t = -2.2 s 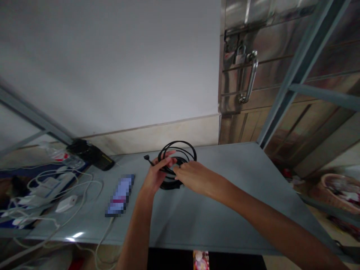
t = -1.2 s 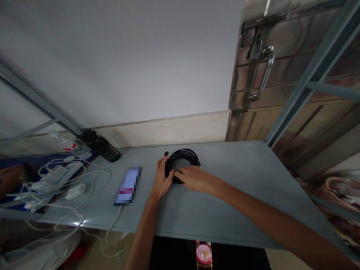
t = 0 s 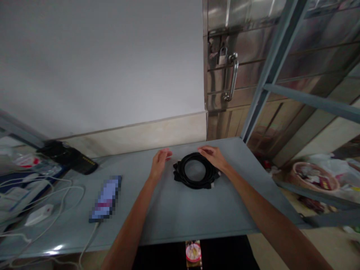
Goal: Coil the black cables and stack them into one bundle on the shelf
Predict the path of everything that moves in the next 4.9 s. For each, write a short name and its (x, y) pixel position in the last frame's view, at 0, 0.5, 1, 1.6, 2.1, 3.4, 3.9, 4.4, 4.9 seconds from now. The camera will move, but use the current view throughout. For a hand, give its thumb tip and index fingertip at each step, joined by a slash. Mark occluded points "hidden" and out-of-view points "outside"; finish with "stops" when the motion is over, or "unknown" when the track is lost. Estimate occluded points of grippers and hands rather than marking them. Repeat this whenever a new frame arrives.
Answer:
bundle of black cables: (195, 170) (195, 170) (195, 170) (195, 170) (195, 170) (195, 170) (194, 168) (203, 157) (206, 152)
left hand: (167, 150)/(169, 151) (141, 153)/(146, 153) stops
right hand: (199, 150)/(198, 152) (211, 140)/(216, 151) (210, 140)/(217, 151) (211, 141)/(217, 151) (210, 141)/(217, 152) (208, 141)/(215, 155) (187, 193)/(189, 178) (198, 171)/(199, 168) (197, 164)/(201, 158)

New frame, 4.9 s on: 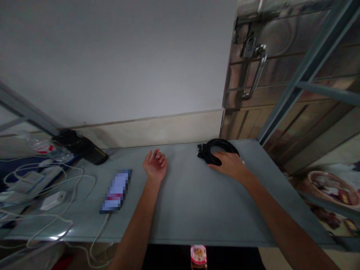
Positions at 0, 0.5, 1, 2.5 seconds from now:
left hand: (152, 150)/(157, 150) (153, 151)/(157, 150) (152, 151)/(157, 150) (169, 150)/(176, 153)
right hand: (210, 164)/(213, 158) (209, 159)/(216, 158) (214, 151)/(219, 156) (173, 104)/(180, 123)

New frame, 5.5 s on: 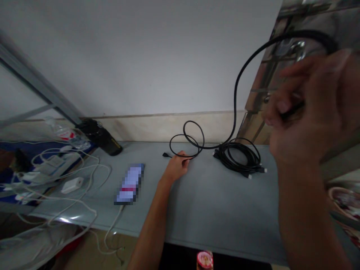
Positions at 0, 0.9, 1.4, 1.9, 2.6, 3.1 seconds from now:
black cable: (217, 145) (193, 154) (194, 163) (197, 169) (196, 169) (194, 176)
left hand: (187, 161)/(193, 159) (181, 154)/(184, 160) (179, 146)/(182, 148) (190, 159)/(194, 157) (185, 158)/(191, 153) (190, 156)/(188, 159)
right hand: (333, 52)/(279, 82) (189, 164)/(188, 164) (189, 183)/(188, 181) (191, 182)/(192, 180) (226, 152)/(228, 143) (232, 154)/(235, 153)

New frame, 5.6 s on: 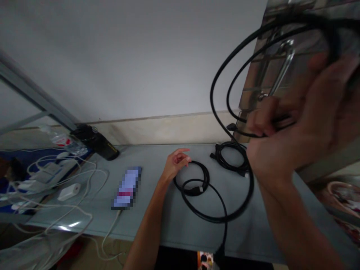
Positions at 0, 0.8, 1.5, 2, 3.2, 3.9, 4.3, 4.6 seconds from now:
black cable: (236, 127) (208, 133) (219, 108) (165, 154) (175, 158) (179, 151) (179, 153) (180, 150)
left hand: (191, 158)/(189, 151) (187, 157)/(194, 163) (176, 149)/(177, 149) (184, 154)/(186, 158) (181, 166)/(180, 159) (174, 156)/(176, 153) (171, 148)/(174, 146) (169, 148)/(175, 145)
right hand: (348, 53)/(298, 78) (217, 98)/(217, 104) (284, 81)/(274, 94) (173, 150)/(175, 145) (176, 171)/(177, 167) (181, 155)/(184, 154) (182, 149)/(184, 152) (181, 139)/(182, 144)

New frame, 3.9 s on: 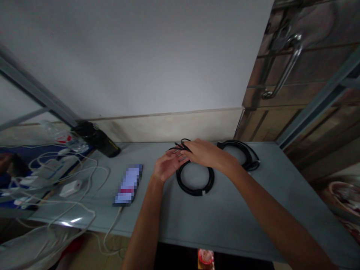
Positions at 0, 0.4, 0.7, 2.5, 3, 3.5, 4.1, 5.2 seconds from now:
black cable: (181, 149) (180, 151) (182, 147) (200, 135) (179, 152) (177, 152) (174, 149) (191, 158)
left hand: (176, 154)/(177, 150) (172, 146)/(176, 144) (171, 145)/(176, 142) (164, 145)/(170, 143) (169, 145)/(178, 145) (164, 144)/(170, 141) (154, 145)/(162, 141) (181, 147)/(187, 150)
right hand: (183, 153)/(186, 152) (184, 146)/(186, 149) (184, 137)/(184, 142) (245, 83)/(223, 92) (177, 173)/(177, 170) (184, 162)/(184, 157) (178, 147)/(181, 144) (189, 147)/(194, 152)

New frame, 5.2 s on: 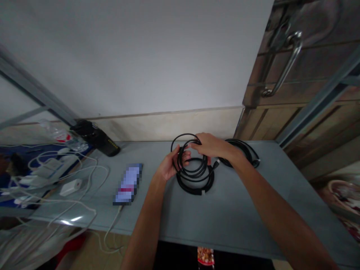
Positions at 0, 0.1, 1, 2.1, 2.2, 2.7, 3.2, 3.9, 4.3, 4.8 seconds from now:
bundle of black cables: (239, 153) (239, 153) (239, 153) (240, 160) (242, 160) (241, 163) (209, 159) (220, 146) (235, 139) (208, 152)
black cable: (195, 179) (195, 179) (195, 179) (192, 190) (192, 191) (195, 201) (198, 207) (201, 204) stops
black cable: (191, 157) (192, 159) (195, 173) (193, 183) (192, 184) (196, 194) (199, 201) stops
left hand: (180, 146)/(187, 149) (186, 149)/(191, 151) (194, 160)/(192, 152) unknown
right hand: (189, 146)/(194, 151) (192, 153)/(199, 158) (196, 166)/(204, 165) (233, 165)/(234, 164) (234, 165)/(235, 163) (234, 167)/(235, 162) (205, 162)/(206, 160) (226, 146)/(223, 148) (242, 146)/(238, 145) (220, 151)/(214, 148)

